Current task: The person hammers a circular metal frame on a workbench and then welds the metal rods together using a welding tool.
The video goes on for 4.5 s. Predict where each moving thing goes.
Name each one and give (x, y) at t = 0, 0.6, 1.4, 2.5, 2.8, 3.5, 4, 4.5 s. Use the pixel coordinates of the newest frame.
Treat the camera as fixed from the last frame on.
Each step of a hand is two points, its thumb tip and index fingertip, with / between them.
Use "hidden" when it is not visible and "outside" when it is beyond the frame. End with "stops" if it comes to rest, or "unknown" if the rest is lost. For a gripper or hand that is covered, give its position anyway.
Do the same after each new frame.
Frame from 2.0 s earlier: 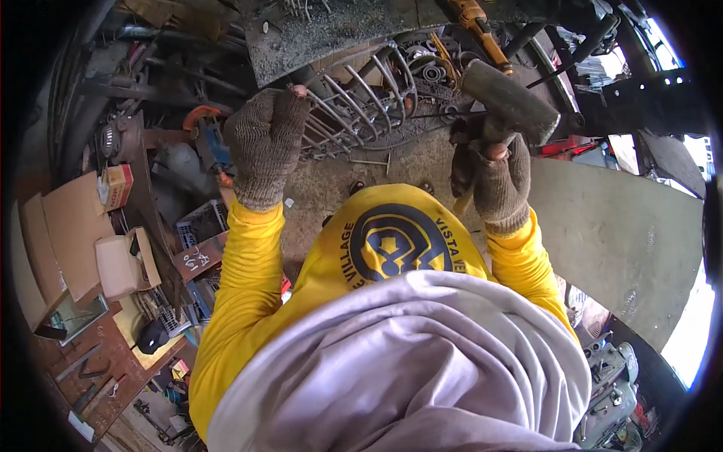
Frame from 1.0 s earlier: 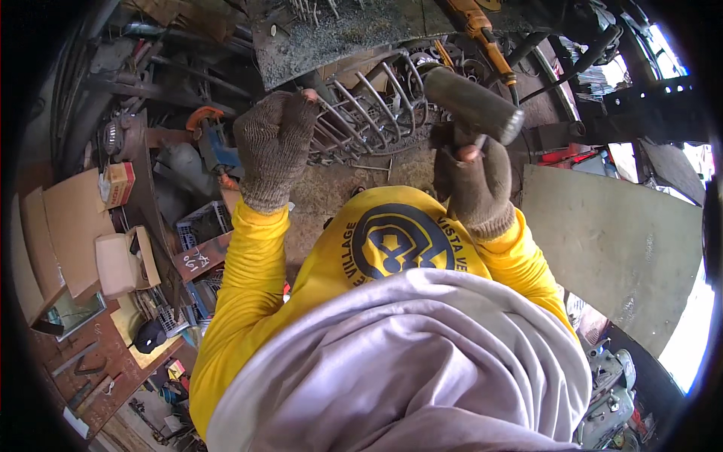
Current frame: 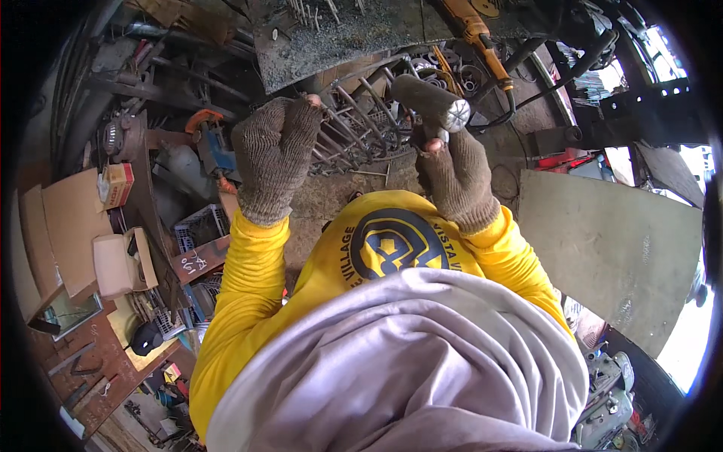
domed cage frame of metal rods: (356, 119) (353, 119) (355, 115) (377, 124) (387, 125) (391, 142) (398, 127) (402, 128)
short sledge hammer: (433, 127) (458, 140) (538, 182) (478, 128) (487, 138) (484, 140) (490, 128) (480, 122)
left hand: (316, 103)/(305, 115) (305, 104)/(299, 111) (311, 101)/(297, 111) (299, 110)/(300, 113) (301, 115)/(309, 112) (369, 83)/(369, 94) (355, 125)/(359, 117) (376, 151)/(361, 143)
right hand: (430, 143)/(423, 130) (457, 156)/(452, 119) (502, 170)/(491, 118) (473, 139)/(465, 119) (463, 142)/(464, 126) (456, 141)/(461, 125) (465, 129)/(462, 117) (461, 118)/(454, 110)

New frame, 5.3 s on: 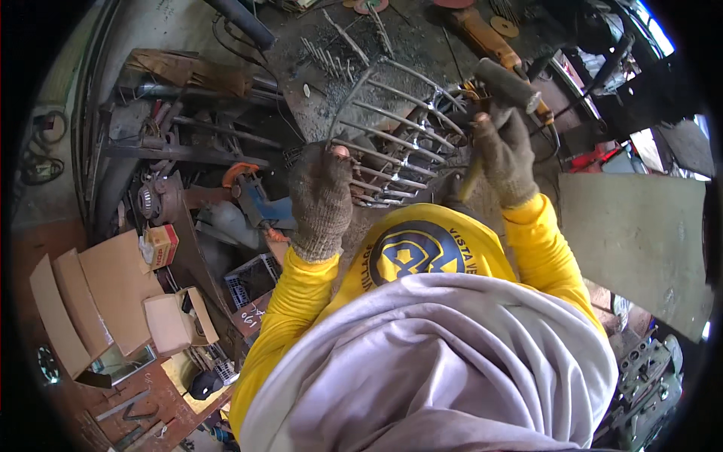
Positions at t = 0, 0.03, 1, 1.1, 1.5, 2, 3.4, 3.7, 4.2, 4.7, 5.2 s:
domed cage frame of metal rods: (398, 130) (396, 128) (307, 80) (303, 75) (286, 90) (326, 98) (336, 62) (330, 63) (340, 70) stops
short sledge hammer: (495, 116) (504, 111) outside outside (502, 8) stops
left hand: (341, 151)/(338, 152) (336, 148)/(334, 151) (219, 128)/(242, 132) (219, 123)/(244, 128) (227, 128)/(235, 116) (245, 102)/(254, 109) (317, 19)/(300, 22) (316, 18)/(311, 17) (336, 27)/(330, 27) (339, 23)/(332, 20) (330, 28)/(323, 22)
right hand: (479, 114)/(480, 97) (486, 111)/(487, 90) (499, 1)/outside (498, 1)/outside outside (433, 109)/(437, 92) (479, 268)/(480, 275) (493, 267)/(495, 274) (535, 195)/(539, 198) (556, 180)/(537, 181) (578, 143)/(570, 157)

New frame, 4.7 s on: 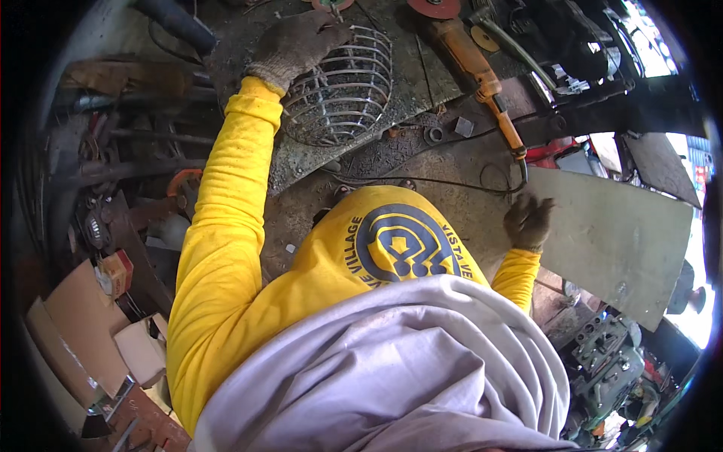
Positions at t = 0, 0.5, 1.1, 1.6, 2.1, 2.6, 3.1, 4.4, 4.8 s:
domed cage frame of metal rods: (339, 87) (336, 86) (319, 87) (323, 84) (317, 79) (324, 69) (347, 75) (311, 83) (312, 83)
welding electrode holder with rod: (587, 102) (587, 102) (584, 94) (592, 90) (626, 153) (547, 272) (533, 200) hidden outside
left hand: (347, 32)/(334, 23) (335, 35)/(323, 25) (307, 40)/(299, 33) (318, 37)/(307, 32) (311, 30)/(302, 25) (332, 14)/(322, 7) (351, 34)/(339, 18) (343, 76)/(321, 68) (343, 78)/(320, 70)
right hand: (529, 202)/(511, 201) (563, 188)/(550, 193) (566, 96)/(576, 105) (567, 88)/(572, 97) (605, 156)/(605, 152) (526, 261)/(528, 250) (518, 200)/(502, 193) (382, 14)/(376, 12) (383, 20)/(378, 18)

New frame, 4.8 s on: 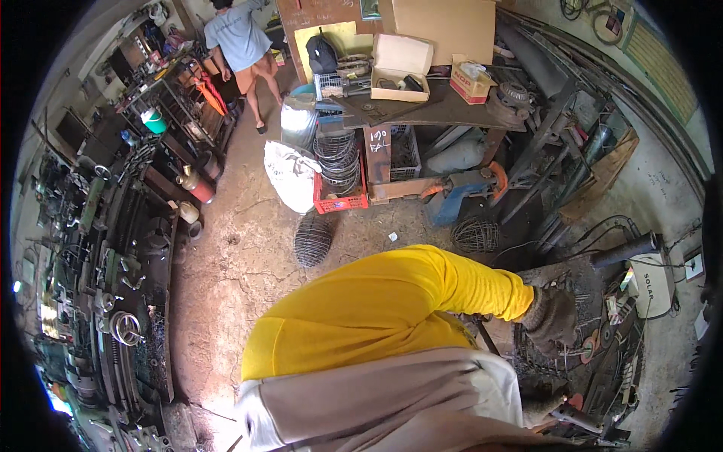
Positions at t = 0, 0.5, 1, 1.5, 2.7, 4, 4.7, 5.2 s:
domed cage frame of metal rods: (556, 333) (556, 330) (602, 309) (603, 339) (555, 309) (546, 320) stops
welding electrode holder with rod: (574, 417) (585, 392) (585, 400) (578, 398) (462, 442) (465, 428) (469, 426) (476, 431)
left hand: (551, 354)/(560, 340) (550, 353)/(560, 340) (559, 385)/(577, 375) (558, 406)/(584, 395) (579, 295)/(582, 281) (573, 321)/(576, 309) stops
right hand: (570, 390)/(571, 387) (567, 375)/(569, 379) (561, 376)/(568, 382) (561, 379)/(565, 383) (459, 416)/(462, 426) (450, 407)/(452, 425) (458, 402)/(455, 421) (459, 406)/(459, 425)

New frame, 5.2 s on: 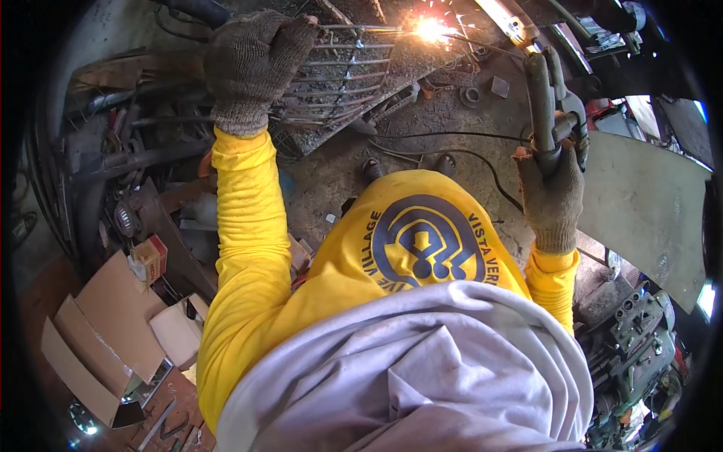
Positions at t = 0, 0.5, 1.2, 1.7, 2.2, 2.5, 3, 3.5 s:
domed cage frame of metal rods: (337, 75) (339, 76) (319, 88) (306, 97) (308, 59) (304, 65) (337, 68) (323, 57)
welding electrode holder with rod: (551, 113) (569, 120) (555, 151) (543, 172) (587, 128) (574, 150) (544, 191) (529, 218)
left hand: (315, 23)/(291, 22) (319, 25)/(301, 25) (299, 26)/(289, 18) (308, 35)/(294, 29) (355, 9)/(331, 21) (357, 8)/(329, 20) (318, 16)/(294, 25) (287, 10)/(266, 17)
right hand: (522, 154)/(545, 138) (533, 156)/(548, 143) (517, 152)/(533, 137) (521, 162)/(543, 143) (547, 135)/(554, 121) (526, 145)/(533, 134) (508, 199)/(520, 174) (486, 223)/(500, 198)

